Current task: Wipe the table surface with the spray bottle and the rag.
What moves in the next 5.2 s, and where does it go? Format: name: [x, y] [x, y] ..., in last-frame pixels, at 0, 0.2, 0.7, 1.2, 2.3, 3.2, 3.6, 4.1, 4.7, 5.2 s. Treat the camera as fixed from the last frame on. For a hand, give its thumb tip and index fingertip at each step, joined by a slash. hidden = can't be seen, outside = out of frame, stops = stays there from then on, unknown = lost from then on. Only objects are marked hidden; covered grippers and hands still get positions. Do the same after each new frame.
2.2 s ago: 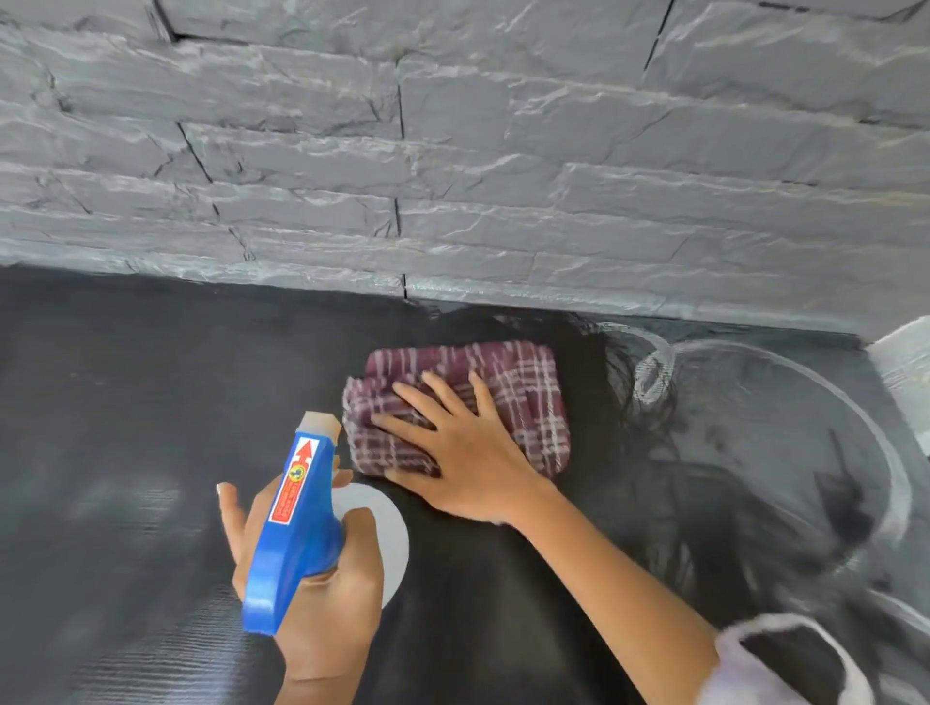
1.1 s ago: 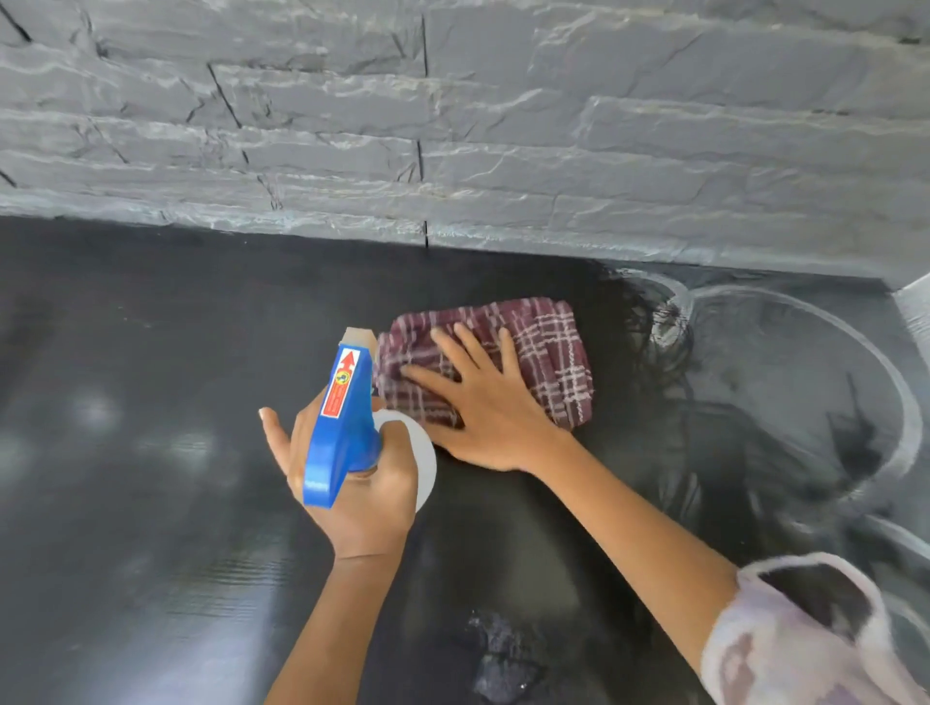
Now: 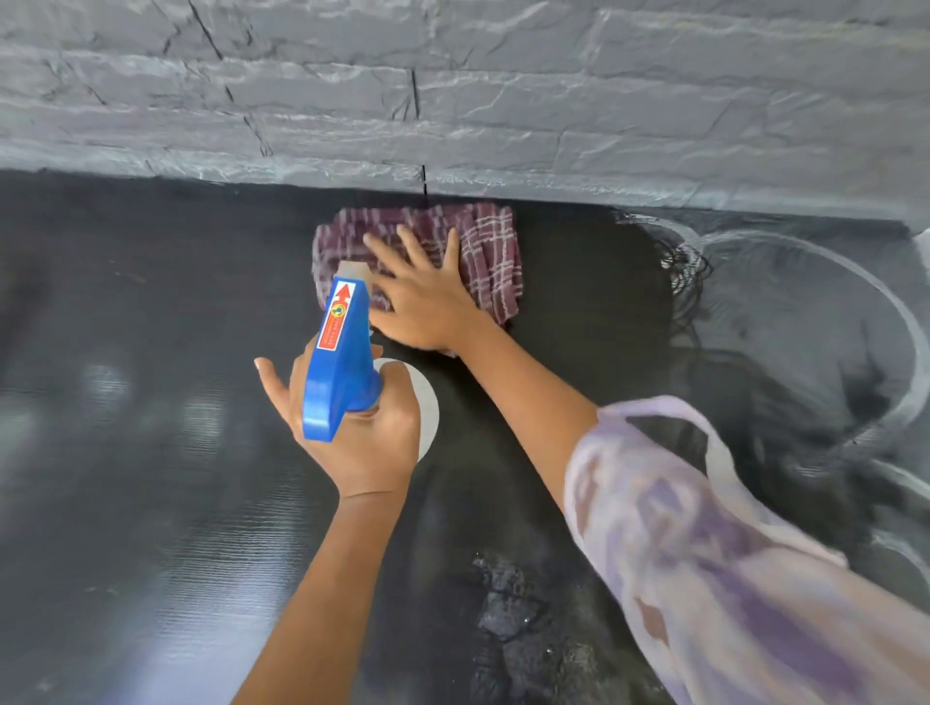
white spray bottle with blue trigger head: [369, 390] [370, 389] [372, 393] [366, 383] outside outside outside outside outside outside
maroon plaid rag: [421, 267] [525, 307] [587, 425] [553, 418] [671, 555] outside outside outside outside outside
left hand: [367, 357]/[383, 359] [386, 354]/[377, 368] [382, 345]/[368, 306] [383, 349]/[366, 334] outside outside outside outside outside outside
right hand: [354, 303]/[352, 260] [453, 337]/[453, 286] [519, 476]/[507, 413] [467, 451]/[468, 390] [547, 537]/[558, 471] outside outside outside outside outside

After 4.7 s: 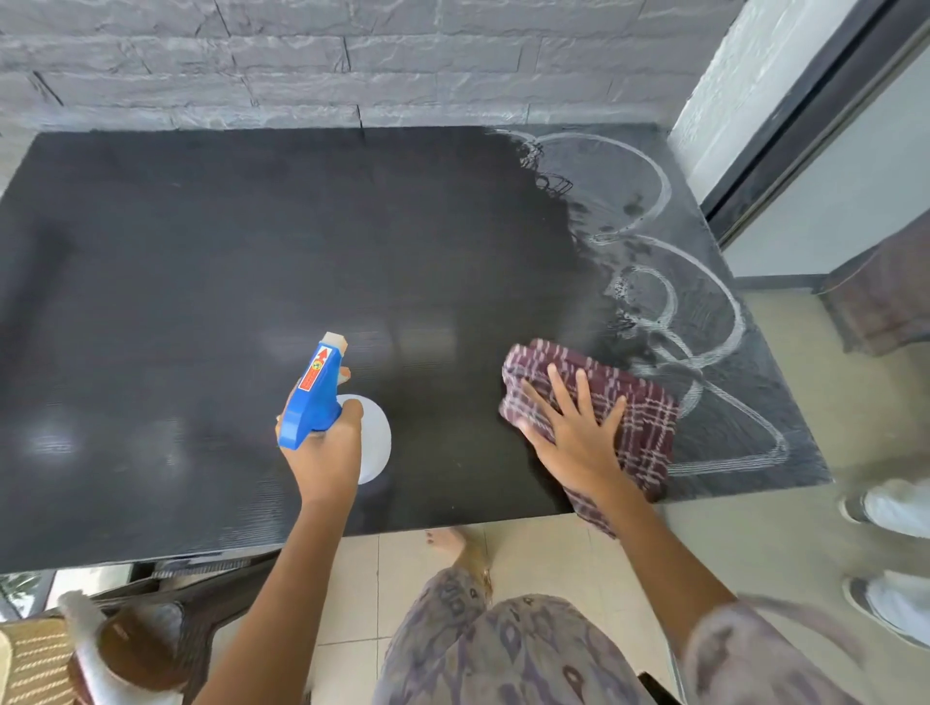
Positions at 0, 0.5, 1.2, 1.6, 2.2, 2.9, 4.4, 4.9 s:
white spray bottle with blue trigger head: [334, 414] [342, 420] [539, 471] [562, 455] [572, 366] [560, 241] [484, 150] [486, 148]
maroon plaid rag: [590, 424] [581, 494] [872, 530] [915, 497] [842, 353] [796, 255] [585, 173] [575, 156]
left hand: [349, 403]/[322, 394] [356, 408]/[344, 384] [585, 454]/[595, 455] [600, 433]/[608, 430] [602, 319]/[606, 312] [584, 195]/[579, 192] [488, 134]/[483, 124] [493, 128]/[481, 126]
right hand: [514, 415]/[518, 375] [568, 535]/[522, 487] [886, 573]/[897, 488] [929, 544]/outside [865, 411]/[868, 335] [819, 311]/[818, 231] [525, 164]/[529, 145] [520, 151]/[524, 131]

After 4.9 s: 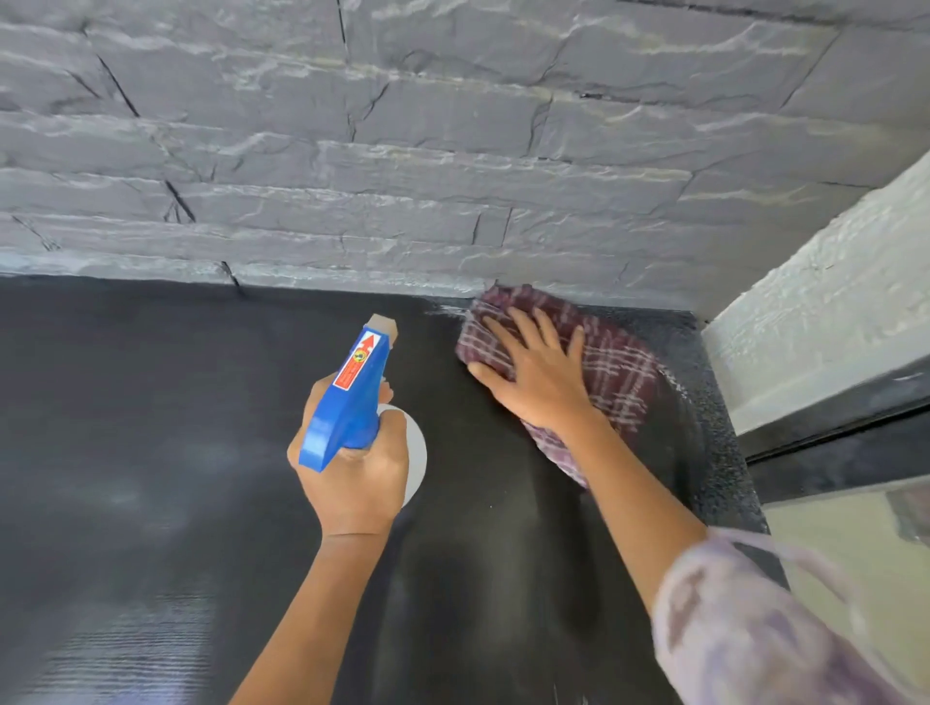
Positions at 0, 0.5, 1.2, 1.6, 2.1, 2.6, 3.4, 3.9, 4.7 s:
white spray bottle with blue trigger head: [369, 429] [366, 428] [367, 427] [367, 429] [365, 427] [364, 427] [332, 535] outside outside
maroon plaid rag: [558, 372] [480, 346] [636, 386] [447, 354] [697, 387] [730, 565] [758, 648] outside outside
left hand: [383, 401]/[374, 372] [379, 407]/[370, 388] [381, 403]/[368, 382] [379, 400]/[360, 389] [380, 402]/[358, 382] [374, 395]/[351, 380] [347, 521]/[323, 452] outside outside
right hand: [469, 359]/[485, 314] [394, 358]/[398, 309] [553, 352]/[571, 320] [369, 365]/[369, 321] [620, 350]/[640, 324] [642, 558]/[640, 489] [662, 592]/[675, 528] outside outside

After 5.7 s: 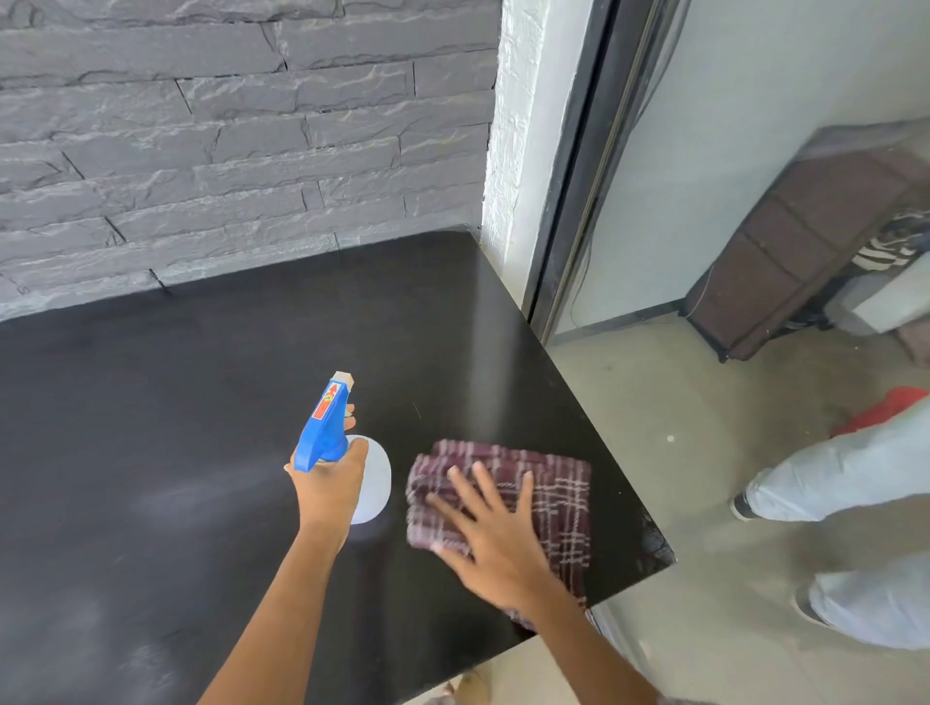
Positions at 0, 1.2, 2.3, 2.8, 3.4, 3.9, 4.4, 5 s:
white spray bottle with blue trigger head: [340, 452] [345, 451] [315, 323] [316, 322] [319, 321] [320, 304] [321, 325] [322, 321]
maroon plaid rag: [504, 520] [630, 541] [487, 296] [462, 257] [366, 275] [467, 256] [318, 289] [455, 291]
left hand: [354, 441]/[342, 412] [359, 436]/[329, 417] [321, 308]/[314, 296] unknown
right hand: [435, 553]/[433, 508] [581, 527]/[593, 503] [459, 288]/[463, 269] [427, 250]/[455, 223] [320, 290]/[323, 263] [424, 251]/[446, 227] [275, 315]/[263, 292] [400, 293]/[406, 272]

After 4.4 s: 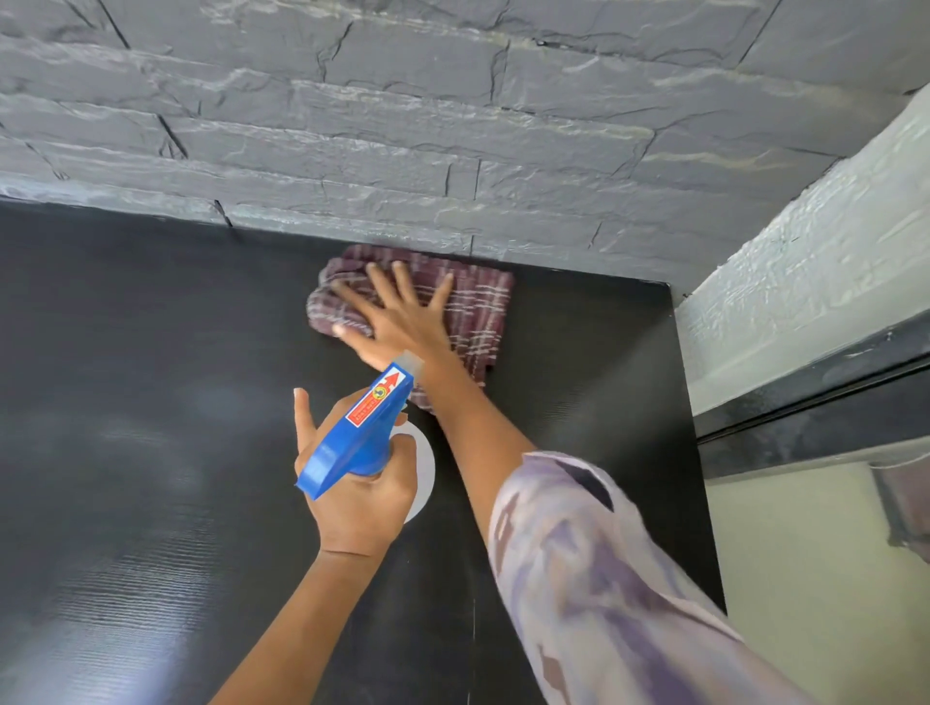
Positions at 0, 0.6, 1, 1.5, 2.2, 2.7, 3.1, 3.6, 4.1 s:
white spray bottle with blue trigger head: [378, 454] [381, 451] [270, 570] outside outside outside outside outside hidden
maroon plaid rag: [416, 313] [612, 412] [616, 573] [379, 632] outside outside outside outside outside
left hand: [392, 432]/[399, 399] [400, 421]/[390, 394] [284, 558]/[271, 526] outside outside outside unknown
right hand: [343, 336]/[342, 289] [527, 380]/[550, 342] [528, 529]/[550, 475] [272, 690]/[282, 595] outside outside outside outside outside

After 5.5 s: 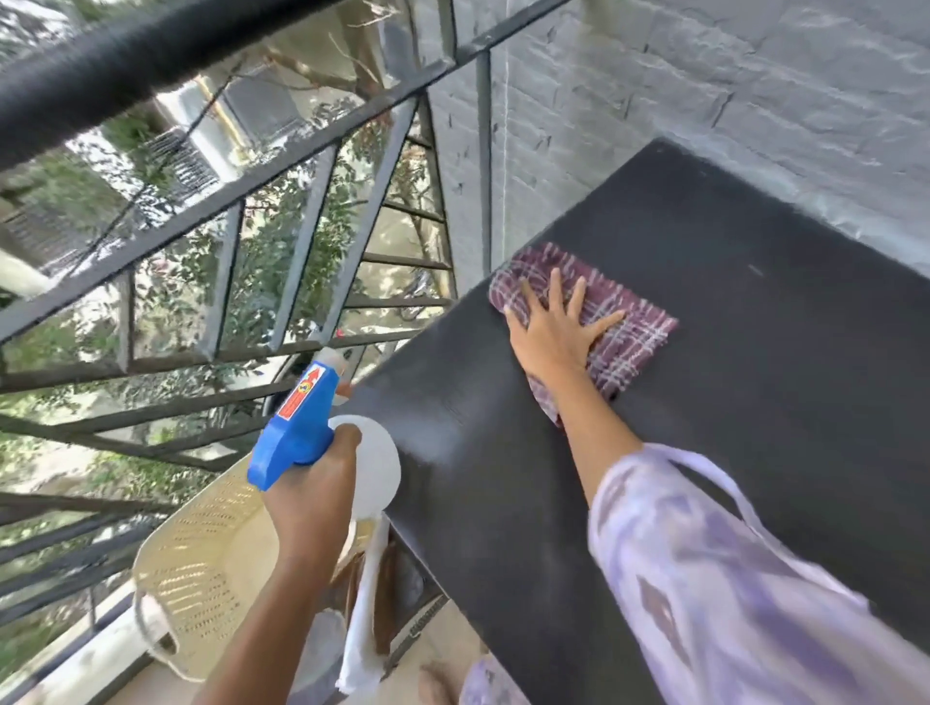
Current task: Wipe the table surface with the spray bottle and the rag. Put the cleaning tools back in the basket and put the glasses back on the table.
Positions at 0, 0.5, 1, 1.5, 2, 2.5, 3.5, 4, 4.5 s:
white spray bottle with blue trigger head: [328, 446] [235, 514] [131, 646] [97, 627] [166, 567] [204, 569] [202, 577] stops
maroon plaid rag: [578, 323] [423, 458] [448, 544] [271, 564] [314, 529] [302, 535] [293, 538] stops
clear drinking glass: hidden [256, 695] [256, 695] [256, 695] [256, 695] [256, 695] [256, 695] [253, 682] outside
clear drinking glass: [321, 644] [321, 644] [321, 644] [321, 644] [321, 644] [321, 644] [321, 644] [308, 642] outside
left hand: [349, 423]/[324, 434] [263, 485]/[233, 502] [163, 608]/[135, 624] [128, 577]/[111, 572] [185, 534]/[167, 549] [222, 547]/[214, 564] outside/[163, 684] outside/[219, 664] outside
right hand: [509, 307]/[523, 281] [369, 504]/[359, 453] [349, 543]/[380, 492] [244, 549]/[281, 525] [274, 502]/[297, 472] [263, 531]/[297, 488] [259, 679]/[282, 617] [287, 683]/[319, 611] outside/[251, 681]

